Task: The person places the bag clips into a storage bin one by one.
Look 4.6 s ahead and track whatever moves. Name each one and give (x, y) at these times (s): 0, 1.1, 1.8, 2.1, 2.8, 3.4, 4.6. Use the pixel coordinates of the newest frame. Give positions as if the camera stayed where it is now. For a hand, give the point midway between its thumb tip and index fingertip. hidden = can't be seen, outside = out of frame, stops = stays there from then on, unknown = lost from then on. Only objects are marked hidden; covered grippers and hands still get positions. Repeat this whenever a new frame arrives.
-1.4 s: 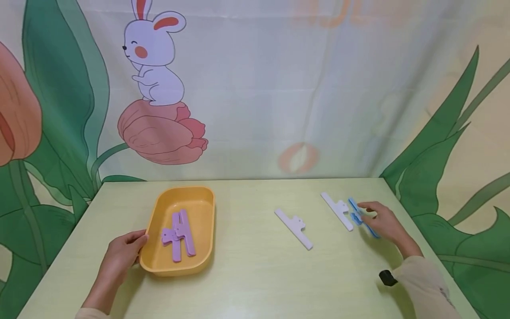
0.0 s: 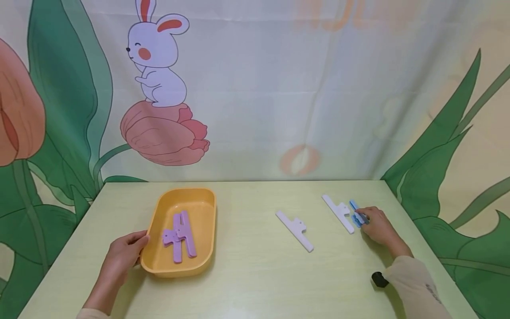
blue bag clip: (361, 217) (369, 220) (375, 213) (375, 207) (378, 201) (373, 199) (333, 195)
right hand: (343, 212) (349, 209) (354, 201) (355, 196) (358, 192) (352, 192) (317, 188)

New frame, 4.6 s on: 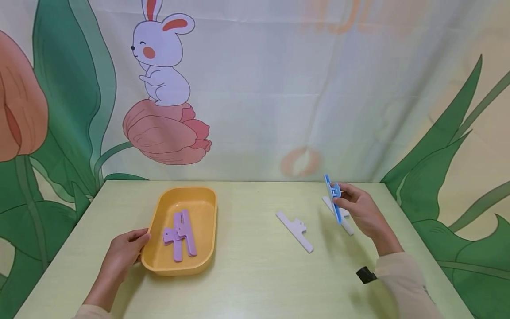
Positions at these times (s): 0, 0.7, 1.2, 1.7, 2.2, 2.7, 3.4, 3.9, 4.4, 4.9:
blue bag clip: (334, 197) (303, 196) (284, 194) (265, 195) (249, 200) (232, 203) (210, 208) (197, 210) (194, 216) (195, 231)
right hand: (318, 189) (290, 188) (274, 186) (257, 189) (242, 192) (228, 196) (206, 200) (195, 202) (192, 207) (194, 209)

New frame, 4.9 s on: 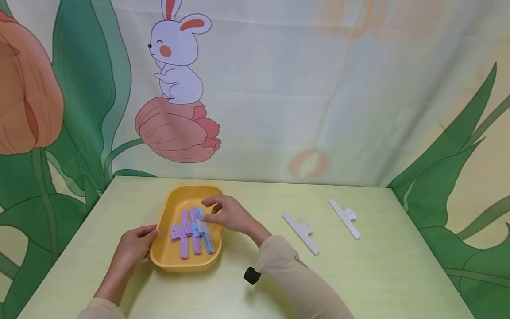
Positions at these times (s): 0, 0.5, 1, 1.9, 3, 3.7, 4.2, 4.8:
right hand: (202, 207) (204, 205) (217, 202) (245, 199) (286, 200) (323, 202) (337, 208) (338, 210)

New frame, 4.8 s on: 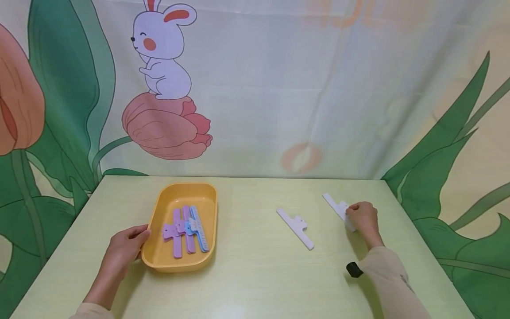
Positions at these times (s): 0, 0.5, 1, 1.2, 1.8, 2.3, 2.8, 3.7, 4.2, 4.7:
white bag clip: (340, 212) (341, 208) (339, 207) (339, 208) (343, 209) (343, 215) (350, 213) (366, 192) (375, 186) (383, 184)
right hand: (333, 204) (334, 200) (328, 200) (328, 200) (331, 203) (330, 206) (338, 201) (350, 182) (359, 176) (361, 176)

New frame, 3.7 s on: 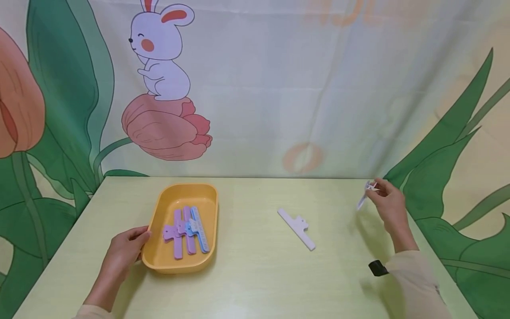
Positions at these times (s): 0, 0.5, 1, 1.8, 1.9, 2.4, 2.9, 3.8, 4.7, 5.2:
white bag clip: (367, 192) (376, 186) (384, 184) (378, 188) (375, 188) (362, 189) (346, 189) (310, 184) (276, 186) (258, 190)
right hand: (351, 181) (360, 176) (363, 176) (358, 179) (356, 179) (343, 179) (329, 178) (297, 174) (266, 176) (251, 180)

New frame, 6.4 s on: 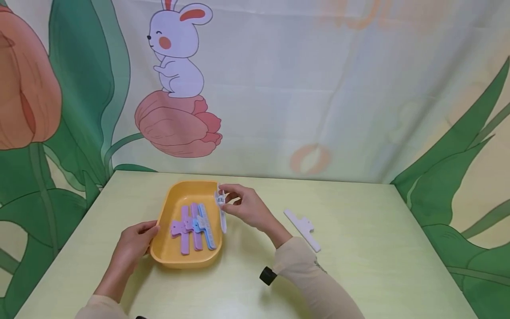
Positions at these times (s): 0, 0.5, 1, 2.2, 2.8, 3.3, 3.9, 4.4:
white bag clip: (222, 205) (214, 210) (214, 217) (209, 226) stops
right hand: (219, 193) (212, 197) (211, 202) (218, 197) (224, 184) (240, 182) (256, 182) (274, 185)

